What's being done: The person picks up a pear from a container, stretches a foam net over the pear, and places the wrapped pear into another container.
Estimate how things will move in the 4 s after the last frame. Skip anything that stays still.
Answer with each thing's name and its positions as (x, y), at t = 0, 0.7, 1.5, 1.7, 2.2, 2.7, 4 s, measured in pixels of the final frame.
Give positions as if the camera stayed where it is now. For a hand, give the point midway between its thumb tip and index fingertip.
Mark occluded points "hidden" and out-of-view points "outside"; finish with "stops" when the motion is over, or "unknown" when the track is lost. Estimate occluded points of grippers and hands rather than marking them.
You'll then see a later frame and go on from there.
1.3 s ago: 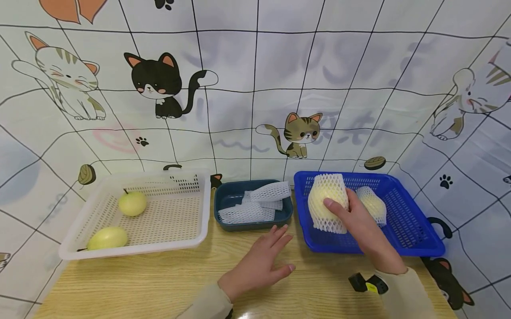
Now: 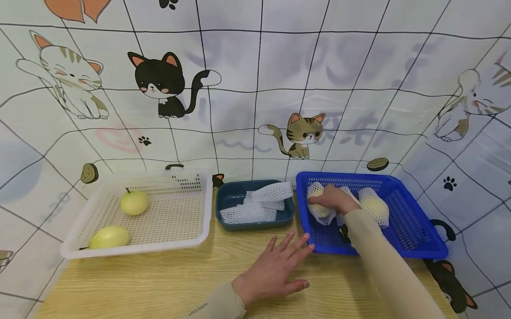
right hand: (321, 198) (321, 199) (325, 193) (326, 189) (331, 193) (321, 203) (219, 251)

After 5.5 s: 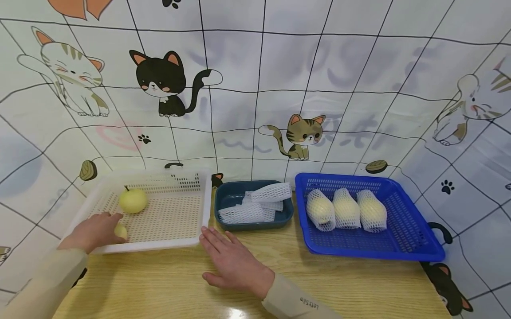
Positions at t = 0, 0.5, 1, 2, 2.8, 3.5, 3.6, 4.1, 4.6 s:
yellow pear: (116, 233) (119, 224) (121, 216) (188, 219) (237, 259) (245, 260) (247, 260) (246, 264) (252, 263)

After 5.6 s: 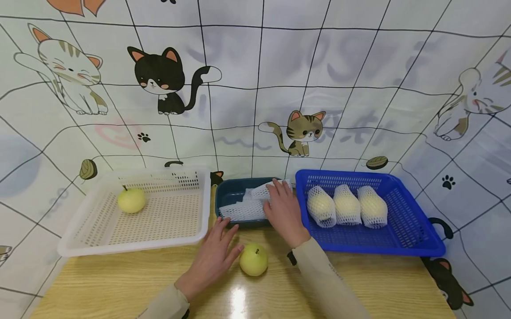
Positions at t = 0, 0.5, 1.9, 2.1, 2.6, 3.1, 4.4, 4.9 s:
white foam net sleeve: (264, 191) (263, 191) (262, 203) (264, 208) (267, 219) (265, 224) (262, 261) (248, 258)
left hand: (242, 236) (241, 235) (241, 234) (241, 233) (244, 226) (254, 223) (255, 233) (257, 230)
right hand: (270, 193) (273, 188) (277, 202) (280, 208) (282, 219) (280, 225) (269, 226) (261, 234)

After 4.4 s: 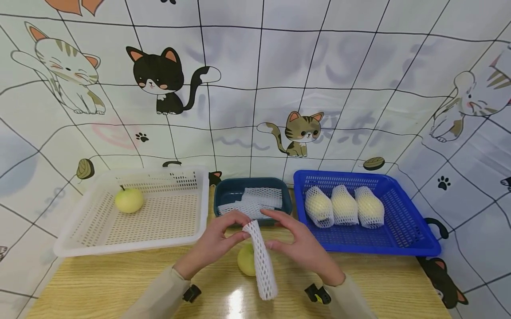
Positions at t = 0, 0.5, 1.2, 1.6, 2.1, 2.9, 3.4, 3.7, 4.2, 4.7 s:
white foam net sleeve: (262, 261) (247, 259) (247, 244) (256, 238) (255, 242) (255, 255) (254, 251) stops
left hand: (253, 233) (256, 230) (247, 222) (241, 218) (241, 228) (241, 242) (241, 240) (241, 241) stops
right hand: (268, 226) (260, 234) (275, 232) (276, 226) (271, 234) (267, 246) (267, 243) (269, 243) stops

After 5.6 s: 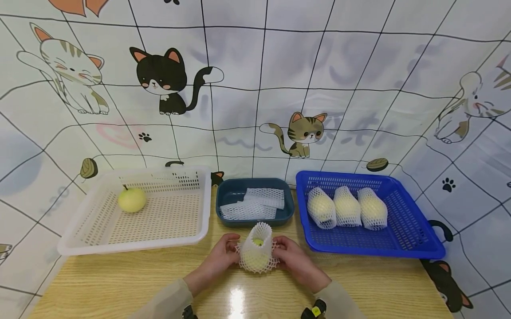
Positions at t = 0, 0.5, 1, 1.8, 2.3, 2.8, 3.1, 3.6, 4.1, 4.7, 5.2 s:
yellow pear: (256, 256) (257, 255) (259, 255) (257, 253) (257, 253) (257, 248) (256, 243) (257, 240) (256, 235) (261, 239) (267, 239)
white foam net sleeve: (258, 250) (257, 255) (259, 254) (257, 252) (257, 251) (257, 247) (256, 242) (257, 236) (254, 233) (260, 238) (265, 236)
left hand: (243, 249) (243, 248) (245, 250) (259, 252) (259, 257) (260, 247) (258, 240) (260, 234) (257, 231) (261, 234) (264, 238)
right hand: (274, 248) (274, 249) (274, 251) (262, 255) (261, 256) (269, 246) (272, 254) (275, 252) (276, 244) (276, 229) (274, 229)

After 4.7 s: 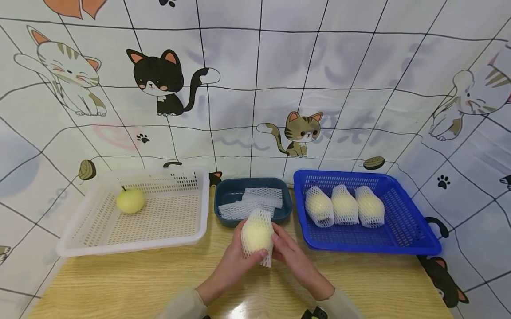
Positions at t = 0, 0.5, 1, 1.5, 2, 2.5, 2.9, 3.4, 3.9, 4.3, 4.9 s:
yellow pear: (257, 237) (263, 236) (279, 235) (314, 218) (336, 212) (329, 218) (320, 224) (320, 224) (321, 225) (322, 225) (317, 226)
white foam net sleeve: (258, 237) (263, 235) (279, 235) (314, 219) (336, 213) (329, 219) (320, 225) (320, 225) (321, 225) (322, 225) (317, 226)
left hand: (259, 233) (262, 236) (260, 233) (288, 252) (306, 266) (311, 267) unknown
right hand: (274, 228) (272, 228) (286, 222) (323, 208) (343, 202) (335, 209) (325, 219) (323, 225) (328, 220) (330, 219) (302, 220)

